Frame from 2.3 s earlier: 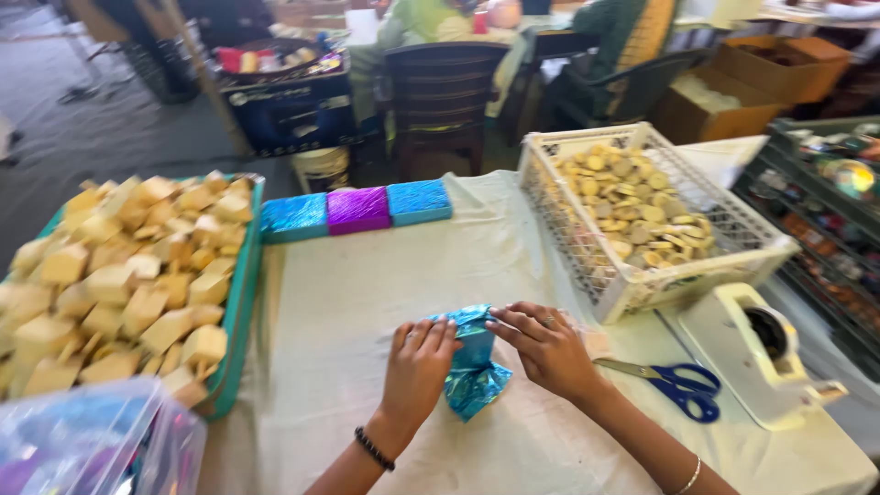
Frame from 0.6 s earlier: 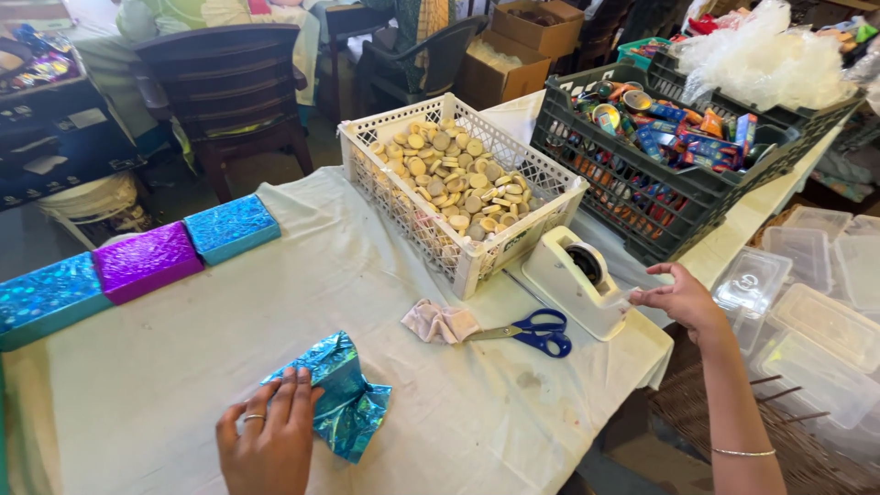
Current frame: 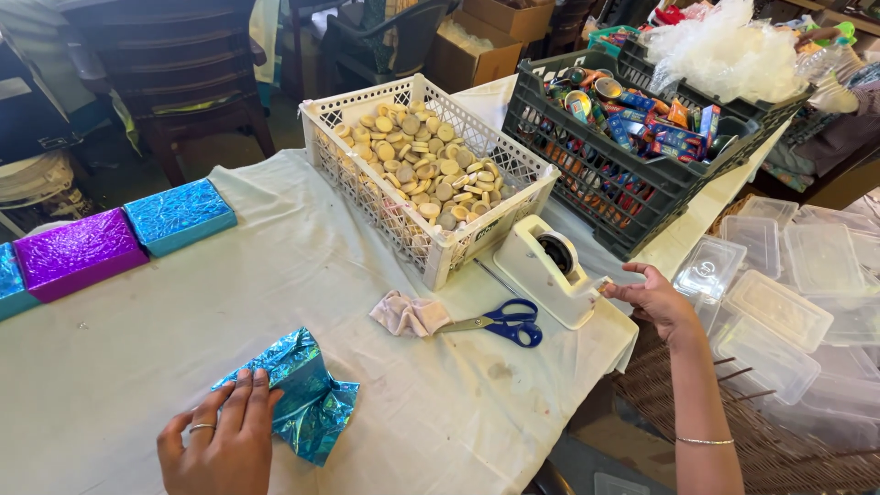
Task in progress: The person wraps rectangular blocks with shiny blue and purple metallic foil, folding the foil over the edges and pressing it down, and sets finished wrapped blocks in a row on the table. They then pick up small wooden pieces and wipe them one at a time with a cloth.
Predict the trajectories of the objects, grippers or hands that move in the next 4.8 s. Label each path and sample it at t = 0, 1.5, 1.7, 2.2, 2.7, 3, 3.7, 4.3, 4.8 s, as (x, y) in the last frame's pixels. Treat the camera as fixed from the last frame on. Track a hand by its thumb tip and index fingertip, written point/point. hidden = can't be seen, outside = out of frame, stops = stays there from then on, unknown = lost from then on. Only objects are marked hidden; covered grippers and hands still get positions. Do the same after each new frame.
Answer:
left hand: (272, 393)/(254, 378) (276, 388)/(255, 371) (274, 391)/(252, 373) (281, 388)/(258, 369) (301, 385)/(259, 372) (298, 381)/(259, 371) (298, 382)/(259, 369) (306, 383)/(258, 368) (285, 380)/(261, 367)
right hand: (608, 288)/(623, 267) (628, 304)/(646, 269) (606, 301)/(625, 268) (401, 333)/(392, 297) (325, 383)/(321, 328) (322, 383)/(319, 332) (314, 378)/(306, 335) (322, 379)/(317, 367) (276, 327)/(286, 323)

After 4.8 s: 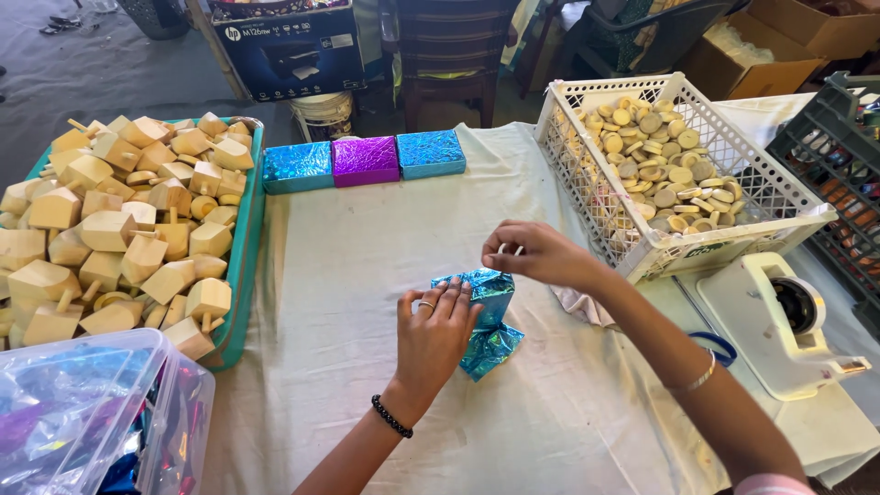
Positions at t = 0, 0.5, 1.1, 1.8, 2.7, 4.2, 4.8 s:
left hand: (478, 304)/(464, 286) (473, 301)/(466, 285) (473, 300)/(463, 287) (477, 299)/(467, 283) (476, 305)/(467, 289) (462, 298)/(455, 283) (459, 293)/(450, 280)
right hand: (487, 259)/(493, 260) (485, 281)/(493, 283) (488, 283)/(494, 274) (500, 286)/(511, 275) (853, 355)/(865, 359) (853, 360)/(876, 340) (851, 379)/(873, 342)

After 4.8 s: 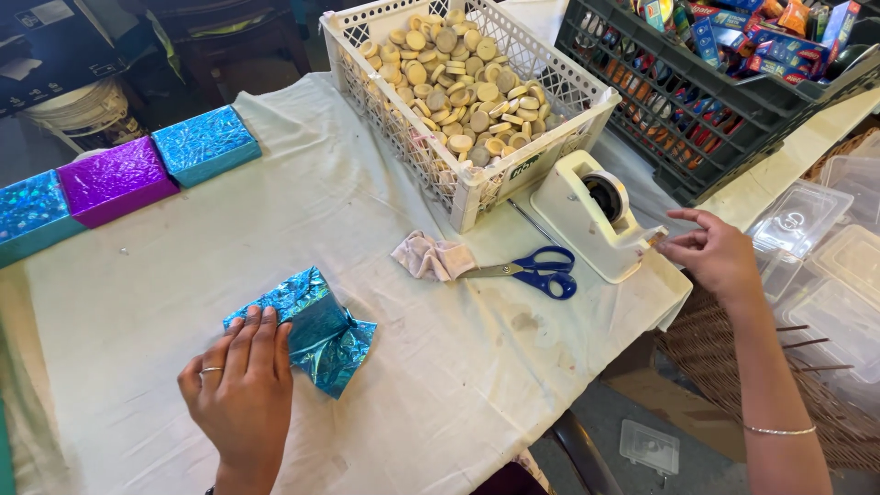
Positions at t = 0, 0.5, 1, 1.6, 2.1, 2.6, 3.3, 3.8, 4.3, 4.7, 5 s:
block partly wrapped in shiny blue foil: (305, 318) (297, 331) (290, 344) (283, 348) (288, 343) (291, 339) (287, 345) (290, 342) (297, 339) stops
left hand: (280, 325)/(264, 314) (274, 342)/(264, 310) (269, 338)/(260, 326) (271, 333)/(259, 324) (274, 338)/(258, 324) (270, 333)/(256, 321) (230, 340)/(241, 314) (246, 343)/(252, 318) (254, 337)/(263, 319) (262, 335)/(261, 333) (270, 353)/(264, 335)
right hand: (660, 252)/(668, 215) (523, 241)/(511, 212) (299, 337)/(262, 251) (286, 338)/(245, 272) (291, 339)/(252, 275) (299, 338)/(280, 322) (292, 311)/(291, 305) (292, 312)/(291, 307) (292, 311)/(288, 303) stops

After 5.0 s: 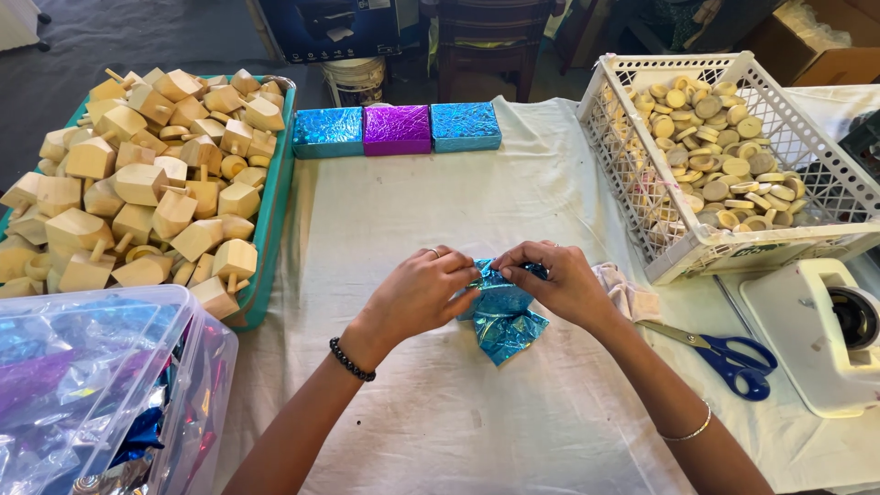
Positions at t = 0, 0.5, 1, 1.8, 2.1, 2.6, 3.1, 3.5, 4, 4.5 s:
block partly wrapped in shiny blue foil: (499, 294) (497, 296) (495, 295) (501, 302) (497, 287) (493, 278) (491, 259) (482, 252) stops
left hand: (475, 295)/(476, 279) (459, 295)/(476, 279) (459, 293)/(475, 280) (471, 299)/(475, 281) (465, 287)/(443, 247) (471, 298)/(450, 268) (451, 294)/(454, 276) (466, 300)/(441, 274) (463, 296)/(445, 298) (462, 295)/(450, 300)
right hand: (504, 272)/(499, 264) (497, 269)/(487, 269) (494, 274)/(486, 274) (485, 269)/(461, 223) (508, 238)/(506, 207) (539, 271)/(537, 247) (544, 297)/(528, 273) (522, 313)/(511, 268) (508, 299)/(510, 283) (515, 297)/(512, 286)

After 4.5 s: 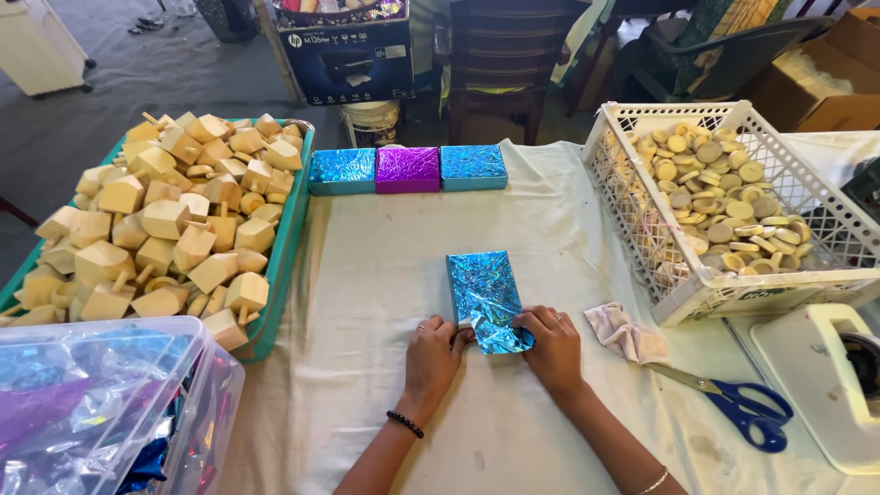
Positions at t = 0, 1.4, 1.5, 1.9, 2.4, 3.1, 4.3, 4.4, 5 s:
block partly wrapped in shiny blue foil: (485, 294) (478, 318) (486, 302) (474, 305) (500, 305) (473, 318) (500, 332) (502, 332) (484, 345)
left hand: (467, 332)/(456, 337) (474, 351)/(479, 262) (486, 337)/(465, 247) (512, 335)/(472, 308) (483, 344)/(418, 294) (460, 348)/(447, 321) (490, 335)/(474, 307) (490, 337)/(477, 305) (485, 339)/(475, 318)
right hand: (520, 335)/(517, 324) (564, 285)/(564, 278) (570, 286)/(564, 277) (495, 362)/(506, 305) (509, 347)/(506, 317) (496, 357)/(496, 320) (542, 334)/(536, 322) (559, 330)/(531, 322) (467, 321)/(476, 320)

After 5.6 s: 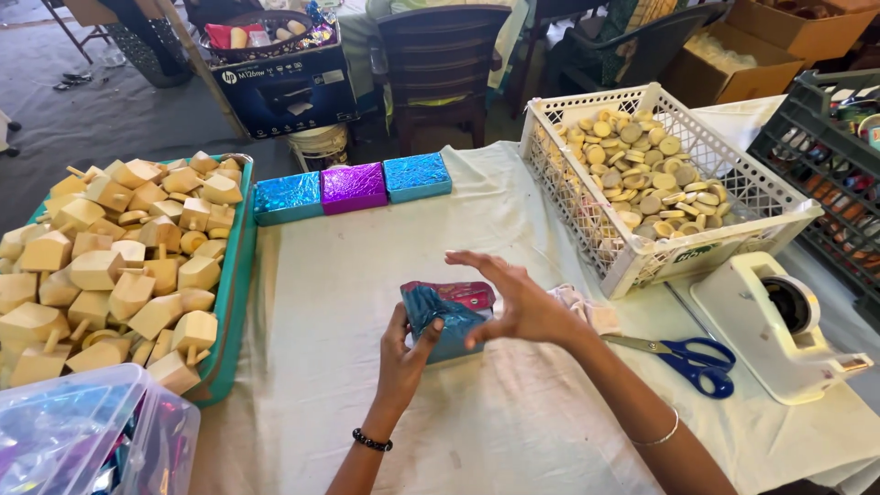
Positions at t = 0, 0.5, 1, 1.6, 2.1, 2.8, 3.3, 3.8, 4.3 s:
block partly wrapped in shiny blue foil: (448, 320) (451, 319) (450, 321) (457, 301) (445, 309) stops
left hand: (440, 320)/(430, 316) (439, 316)/(431, 315) (430, 306)/(432, 308) (456, 327)/(447, 304) (468, 366)/(461, 325) (465, 363)/(456, 321) (462, 357)/(454, 315) (459, 358)/(460, 319) (462, 347)/(461, 304)
right hand: (464, 351)/(453, 256) (449, 331)/(483, 257) (454, 301)/(458, 285) (457, 296)/(457, 286) (453, 296)/(454, 286) (453, 274)/(454, 261) (461, 309)/(465, 274) (459, 304)/(459, 279) (458, 304)/(455, 290)

